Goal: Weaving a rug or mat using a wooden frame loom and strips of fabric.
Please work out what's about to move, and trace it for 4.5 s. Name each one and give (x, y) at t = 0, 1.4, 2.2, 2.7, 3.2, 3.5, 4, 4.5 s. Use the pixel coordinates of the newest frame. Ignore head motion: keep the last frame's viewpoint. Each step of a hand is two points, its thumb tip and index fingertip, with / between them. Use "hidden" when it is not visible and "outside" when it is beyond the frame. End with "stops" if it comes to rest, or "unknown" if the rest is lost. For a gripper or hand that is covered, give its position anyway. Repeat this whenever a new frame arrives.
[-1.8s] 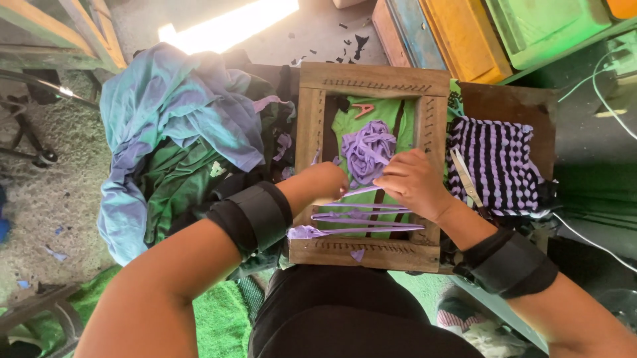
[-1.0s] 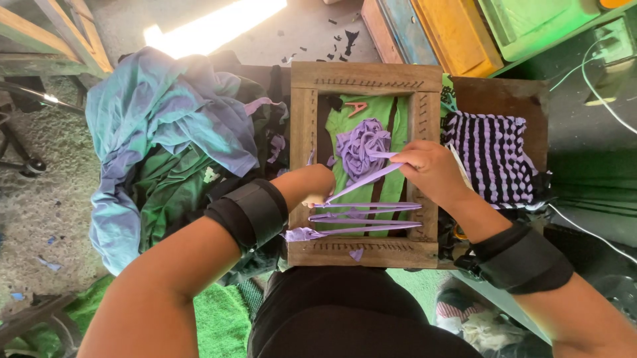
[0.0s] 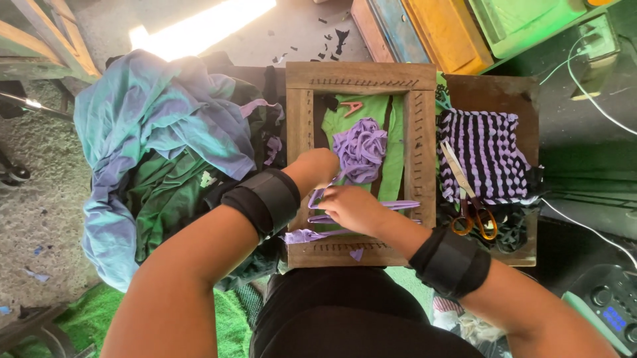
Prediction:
long purple fabric strip: (359, 162) (366, 148) (367, 161) (368, 160) (366, 156) (365, 153) (355, 141) (351, 137)
left hand: (323, 178)/(325, 177) (369, 175)/(353, 175) (351, 153)/(358, 150) (400, 119)/(376, 145) (324, 85)/(322, 87) (403, 82)/(398, 110) (402, 180)/(429, 165) (409, 174)/(404, 174)
right hand: (329, 213)/(322, 210) (354, 184)/(349, 178) (398, 202)/(390, 197) (422, 204)/(412, 211) (453, 194)/(444, 198) (442, 200)/(436, 201) (436, 191)/(422, 196) (419, 205)/(414, 202)

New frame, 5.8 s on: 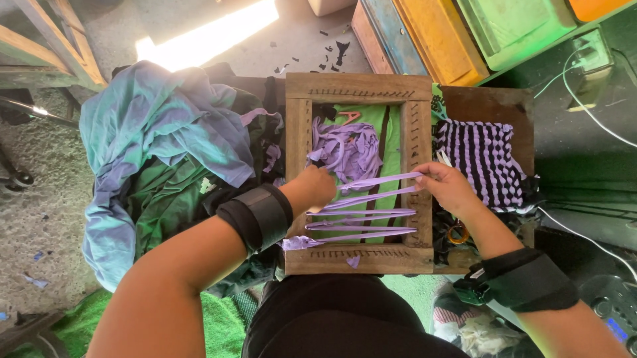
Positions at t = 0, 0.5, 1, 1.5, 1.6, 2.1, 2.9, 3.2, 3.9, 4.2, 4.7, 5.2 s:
long purple fabric strip: (350, 166) (351, 167) (353, 164) (356, 170) (356, 169) (351, 169) (340, 161) (340, 156) (349, 166) (346, 167) (324, 155) (330, 149)
left hand: (316, 199)/(319, 195) (323, 193)/(323, 192) (335, 201)/(336, 196) (340, 175)/(353, 175) (331, 175)/(345, 177) (304, 183)/(302, 184) (342, 216)/(332, 211) (371, 194)/(368, 183) (348, 191)/(347, 198) (341, 193)/(337, 203) (318, 197)/(318, 198) (301, 192)/(300, 190)
right hand: (417, 179)/(413, 175) (414, 189)/(408, 184) (421, 207)/(423, 200) (428, 196)/(426, 192) (424, 197)/(421, 192) (420, 197)/(419, 193) (356, 174)/(356, 181) (360, 173)/(356, 178) (390, 219)/(396, 218) (379, 208)/(382, 202) (326, 196)/(323, 188) (315, 187)/(321, 186)

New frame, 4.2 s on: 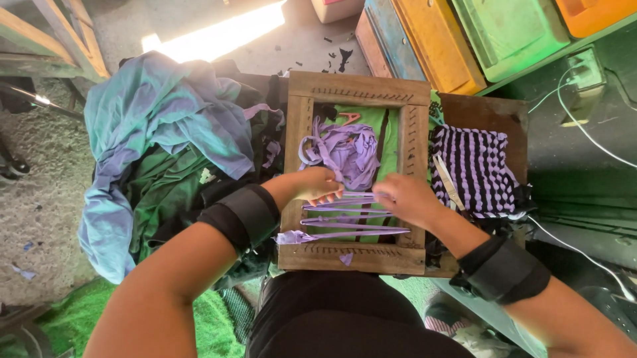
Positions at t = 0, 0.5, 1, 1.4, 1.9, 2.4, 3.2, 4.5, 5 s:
long purple fabric strip: (348, 165) (328, 152) (333, 147) (328, 145) (333, 151) (330, 147) (349, 159) (353, 162) (347, 164)
left hand: (342, 190)/(338, 201) (319, 193)/(319, 195) (302, 188)/(301, 186) (296, 188)/(292, 185) (308, 156)/(314, 136) (291, 146)/(290, 147) (337, 100)/(335, 100) (329, 155)/(333, 154) (295, 185)/(299, 174)
right hand: (379, 207)/(382, 202) (327, 192)/(325, 184) (316, 184)/(322, 183) (335, 181)/(337, 186) (346, 183)/(344, 187) (343, 176)/(340, 173) (381, 184)/(385, 186) (411, 187)/(411, 184) (412, 188)/(411, 187)

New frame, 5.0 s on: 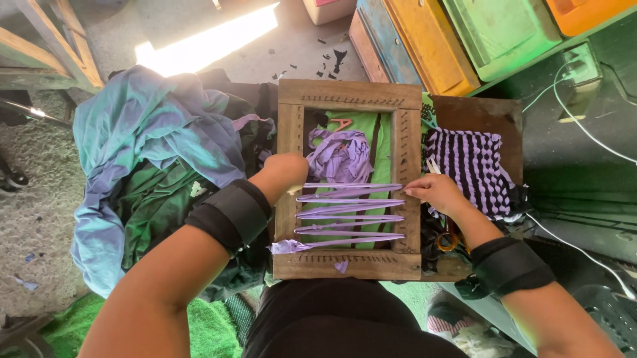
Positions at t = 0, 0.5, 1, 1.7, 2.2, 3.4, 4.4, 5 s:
long purple fabric strip: (342, 169) (339, 166) (337, 158) (341, 163) (324, 146) (344, 163) (347, 166) (369, 167)
left hand: (290, 191)/(294, 180) (335, 137)/(336, 132) (335, 188)/(327, 185) (329, 168)/(334, 170) (307, 178)/(303, 181) (308, 149)/(312, 146) (286, 151)/(285, 148) (363, 144)/(371, 140)
right hand: (408, 192)/(408, 190) (356, 182)/(361, 178) (344, 166)/(344, 173) (336, 119)/(332, 115) (326, 175)/(327, 176) (388, 179)/(397, 180) (404, 205)/(409, 202) (412, 207)/(420, 206)

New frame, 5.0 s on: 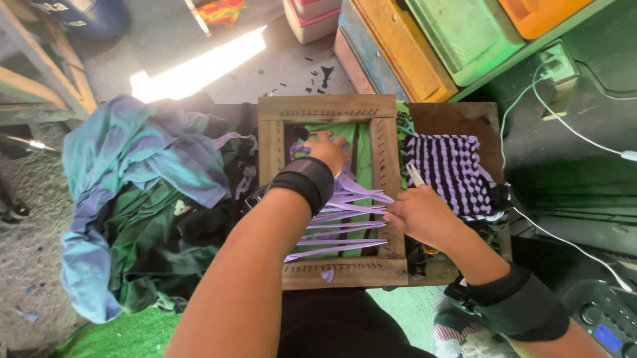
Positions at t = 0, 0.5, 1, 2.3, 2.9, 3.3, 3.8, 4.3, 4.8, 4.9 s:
long purple fabric strip: (345, 182) (342, 159) (301, 191) (277, 187) (302, 186) (301, 184) (345, 186) (341, 192) (329, 192) (325, 193)
left hand: (340, 160)/(349, 156) (331, 156)/(338, 141) (285, 214)/(283, 201) (329, 197)/(332, 191) (377, 170)/(377, 170) (379, 177)/(378, 172) (330, 172)/(329, 172) (322, 177)/(324, 170) (315, 187)/(315, 180) (312, 183)/(311, 176)
right hand: (386, 219)/(395, 217) (395, 188)/(409, 191) (383, 173)/(385, 170) (398, 189)/(402, 186) (401, 181)/(401, 177) (402, 183)/(400, 178) (399, 180)/(397, 179) (375, 189)/(382, 190) (365, 186)/(369, 182) (357, 186)/(358, 178)

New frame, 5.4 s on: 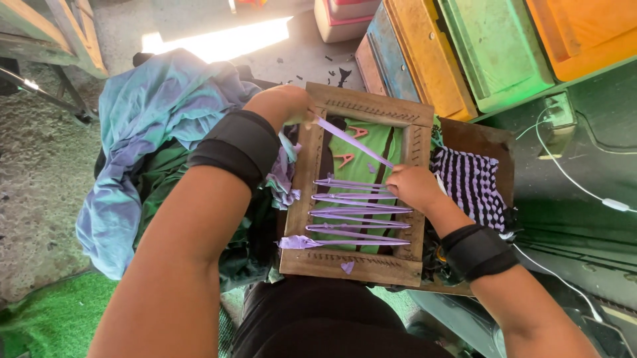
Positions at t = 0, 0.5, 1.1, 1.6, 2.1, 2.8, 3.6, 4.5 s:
long purple fabric strip: (350, 184) (352, 182) (336, 181) (335, 182) (330, 186) (345, 185) (364, 181) (349, 180)
left hand: (315, 123)/(309, 124) (307, 114)/(301, 111) (334, 152)/(328, 156) (327, 157)/(324, 154) (300, 165)/(299, 162) (308, 141)/(302, 141) (353, 157)/(351, 155) (332, 118)/(330, 119)
right hand: (390, 188)/(391, 185) (383, 170)/(387, 163) (345, 121)/(341, 124) (324, 134)/(323, 138) (324, 163)/(327, 157) (367, 142)/(365, 144) (403, 135)/(397, 147) (357, 163)/(361, 157)

